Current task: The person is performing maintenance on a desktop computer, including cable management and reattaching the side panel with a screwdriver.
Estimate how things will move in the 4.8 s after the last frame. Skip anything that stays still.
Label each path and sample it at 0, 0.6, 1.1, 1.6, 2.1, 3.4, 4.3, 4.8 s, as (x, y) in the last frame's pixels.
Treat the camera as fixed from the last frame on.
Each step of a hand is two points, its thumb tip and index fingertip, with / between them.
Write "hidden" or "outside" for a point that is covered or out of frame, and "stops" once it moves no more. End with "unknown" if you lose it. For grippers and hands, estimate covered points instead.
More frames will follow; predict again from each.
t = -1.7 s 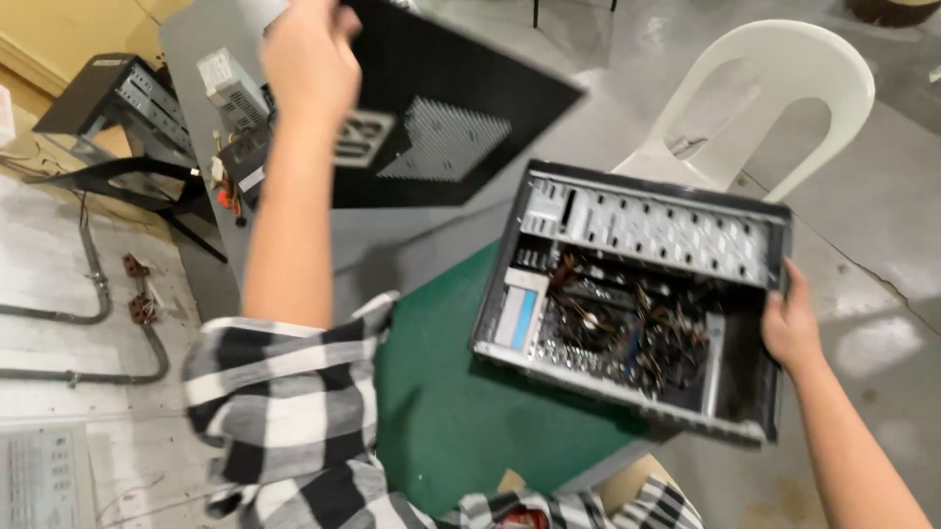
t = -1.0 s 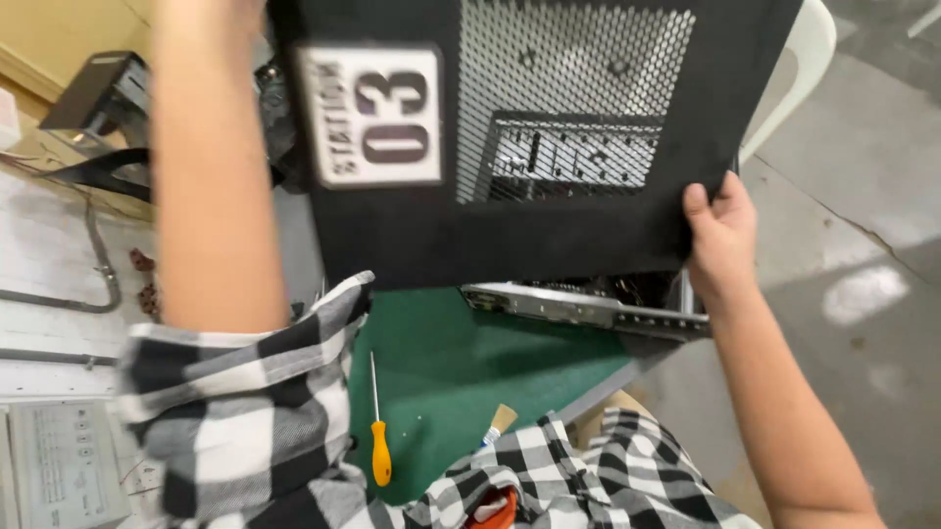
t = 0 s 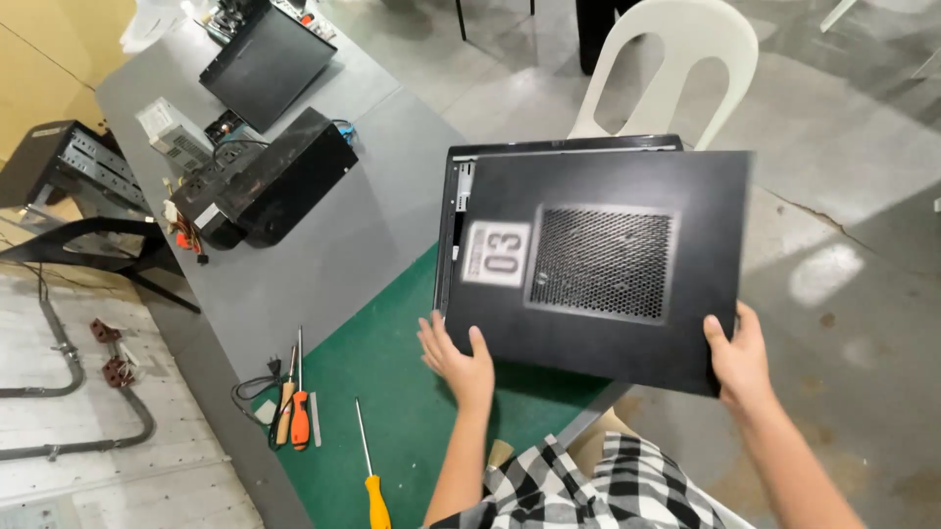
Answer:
black side panel with vent and STATION 03 label: (595, 267) (573, 272) (570, 245) (570, 241) (577, 238) (574, 248) (587, 251) (592, 239)
black desktop computer case: (566, 242) (566, 242) (566, 242) (566, 242) (566, 242) (571, 243) (580, 254) (589, 239)
left hand: (476, 331)/(434, 314) (492, 357)/(440, 320) (501, 345)/(432, 303) (506, 344)/(439, 304) (466, 280)/(442, 254) (542, 154)/(534, 152) (515, 162)/(511, 163) (507, 239)/(491, 209)
right hand: (715, 314)/(729, 303) (683, 308)/(711, 284) (678, 282)/(700, 257) (678, 257)/(710, 244) (700, 332)/(680, 339) (672, 343)/(667, 344) (696, 298)/(715, 301) (733, 287)/(775, 272)

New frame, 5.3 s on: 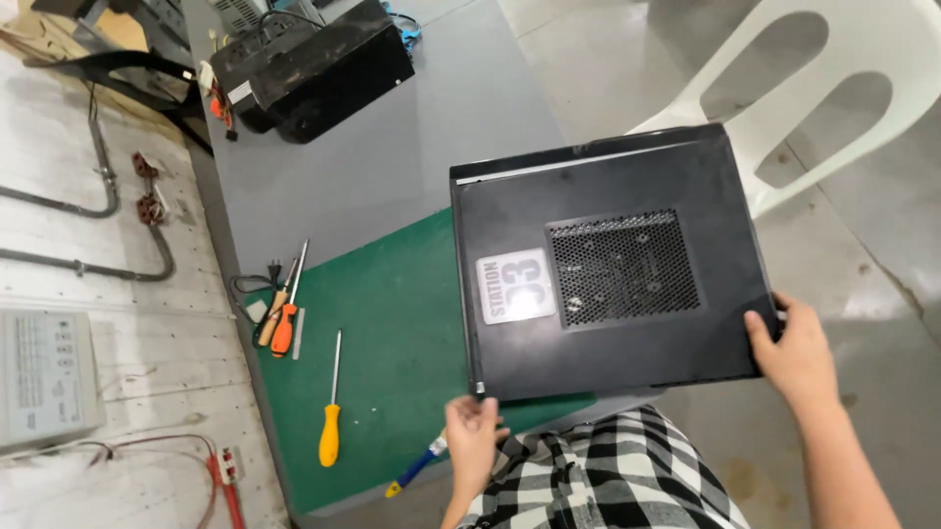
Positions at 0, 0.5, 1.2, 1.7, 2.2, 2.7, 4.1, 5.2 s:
black side panel with vent and STATION 03 label: (610, 270) (611, 272) (627, 273) (635, 262) (651, 257) (630, 281) (616, 274) (610, 272)
left hand: (489, 401)/(476, 401) (476, 394)/(479, 389) (490, 400)/(495, 416) (485, 384)/(485, 412) (488, 342)/(488, 352) (495, 347)/(492, 346) (492, 348)/(477, 331) (478, 197)/(472, 177)
right hand: (753, 317)/(778, 296) (776, 317)/(780, 321) (815, 313)/(811, 305) (834, 314)/(823, 312) (848, 266)/(835, 268) (802, 321)/(806, 312) (751, 324)/(765, 299) (741, 306)/(776, 275)

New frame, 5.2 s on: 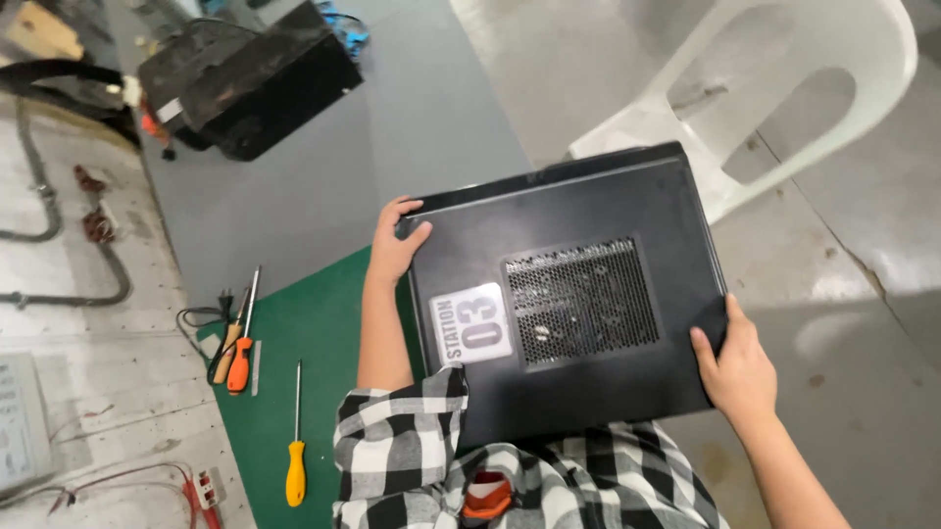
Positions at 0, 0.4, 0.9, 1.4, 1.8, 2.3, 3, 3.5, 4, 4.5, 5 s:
black side panel with vent and STATION 03 label: (566, 301) (566, 300) (570, 310) (576, 320) (697, 302) (656, 317) (624, 375) (610, 463) (613, 498) (623, 499) (631, 488)
left hand: (427, 225)/(419, 204) (429, 217)/(419, 211) (415, 219)/(410, 235) (339, 252)/(339, 267) (407, 366)/(411, 346) (469, 311)/(489, 314) (516, 247)/(517, 245) (529, 315)/(529, 312) (530, 342)/(529, 341) (535, 340)/(533, 337) (534, 358)/(536, 356)
right hand: (698, 334)/(732, 299) (698, 329)/(734, 299) (709, 411)/(695, 405) (695, 418)/(692, 423) (921, 346)/(915, 297) (840, 269)/(822, 252) (773, 439)/(771, 430) outside outside outside outside

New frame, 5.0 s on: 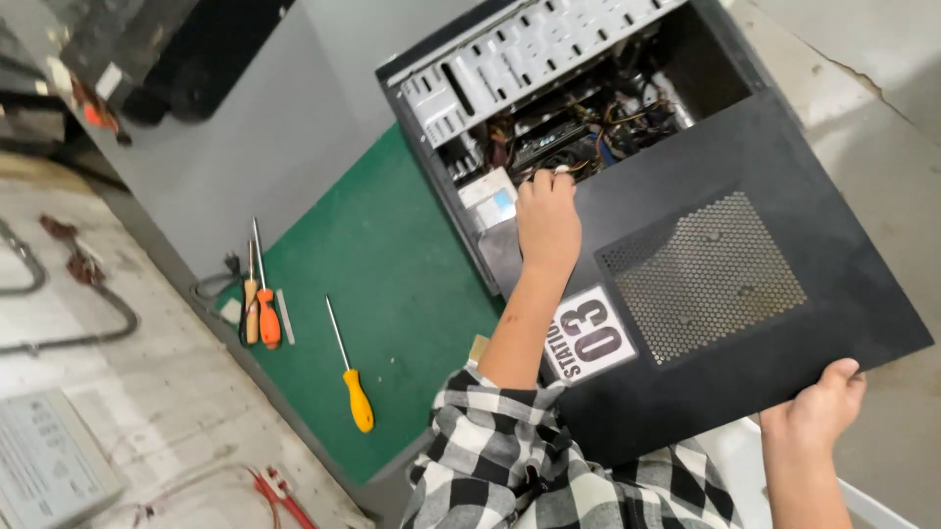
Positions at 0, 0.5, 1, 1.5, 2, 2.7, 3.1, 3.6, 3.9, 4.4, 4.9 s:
black side panel with vent and STATION 03 label: (703, 279) (684, 261) (655, 210) (613, 149) (593, 112) (589, 115) (588, 112) (595, 128) (602, 150) (607, 158) (608, 190)
black desktop computer case: (588, 125) (588, 125) (588, 125) (588, 125) (588, 125) (587, 115) (586, 113) (593, 127) (605, 160) (611, 173) (612, 196)
left hand: (567, 189)/(569, 187) (555, 172)/(557, 174) (532, 145)/(526, 132) (472, 110)/(450, 81) (420, 88)/(391, 67) (415, 85)/(388, 71) (408, 79)/(386, 68) (538, 310)/(503, 259) (527, 286)/(509, 269) (511, 275)/(497, 259) (514, 277)/(497, 263)
right hand: (850, 364)/(845, 346) (836, 335)/(828, 317) (802, 279)/(794, 265) (762, 212)/(774, 215) (744, 162)/(753, 190) (722, 171)/(715, 186) (716, 163)/(706, 188) (746, 190)/(776, 114) (745, 175)/(776, 115) (729, 179)/(765, 124) (678, 230)/(692, 193)

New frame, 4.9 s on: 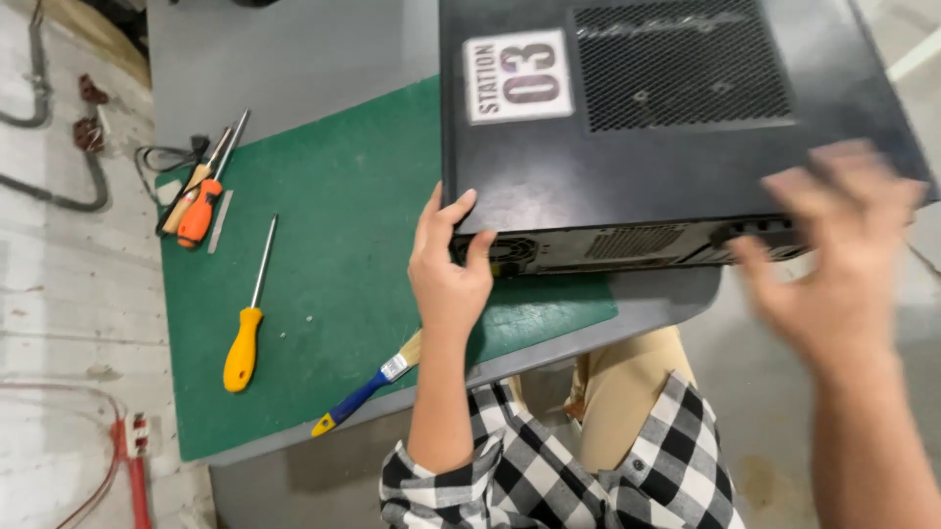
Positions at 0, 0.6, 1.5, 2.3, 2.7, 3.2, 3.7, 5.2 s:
black side panel with vent and STATION 03 label: (669, 76) (620, 99) (675, 71) stops
black desktop computer case: (669, 100) (618, 130) (673, 96) stops
yellow-handled screwdriver: (251, 314) (251, 314) (256, 310) (544, 372) (572, 387) (578, 396) (586, 407) (577, 400)
small silver screw: (284, 332) (284, 332) hidden hidden (402, 329) (416, 344) (459, 317) (530, 229)
left hand: (487, 228)/(474, 198) (497, 229)/(466, 191) (278, 320)/(269, 322) (359, 317)/(369, 322) (386, 324)/(397, 331) (409, 339)/(409, 345) (457, 317)/(469, 310) (528, 234)/(537, 234)
right hand: (737, 235)/(777, 181) (585, 222)/(593, 200) (414, 499)/(406, 504) (578, 414)/(573, 369) (603, 422)/(604, 381) (609, 430)/(611, 392) (625, 437)/(606, 409) (613, 438)/(575, 423)

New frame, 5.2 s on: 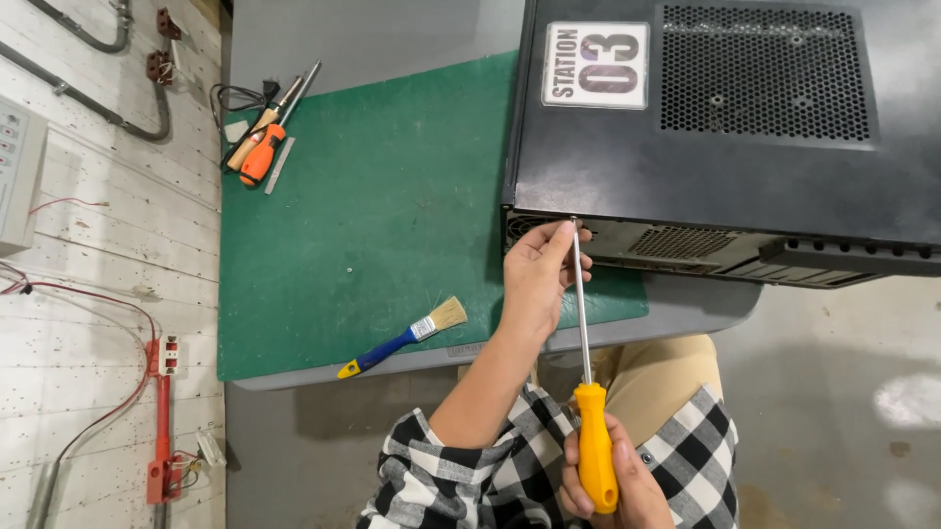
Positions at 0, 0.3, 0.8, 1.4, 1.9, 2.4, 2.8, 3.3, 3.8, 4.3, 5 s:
yellow-handled screwdriver: (590, 392) (586, 391) (584, 393) (592, 399) (611, 401) (630, 404) (596, 403) (598, 406) (611, 391) (638, 402) (648, 463)
small silver screw: (350, 270) (350, 270) (350, 270) (350, 270) (350, 270) (350, 270) (350, 270) (350, 270) (350, 270) (350, 270) (531, 312)
left hand: (570, 225)/(578, 227) (570, 224)/(574, 227) (535, 205)/(545, 181) (535, 207)/(544, 191) (535, 208)/(545, 191) (536, 209)/(545, 195) (536, 209)/(545, 193) (530, 211)/(543, 199) (536, 211)/(545, 198) (346, 284)/(341, 265) (523, 306)/(521, 311)
right hand: (618, 434)/(583, 414) (593, 464)/(585, 427) (604, 448)/(563, 451) (618, 436)/(566, 436) (642, 434)/(600, 442) (670, 437)/(638, 452) (620, 428)/(582, 436) (623, 436)/(588, 429) (622, 405)/(586, 404) (650, 426)/(617, 417) (651, 483)/(641, 455)

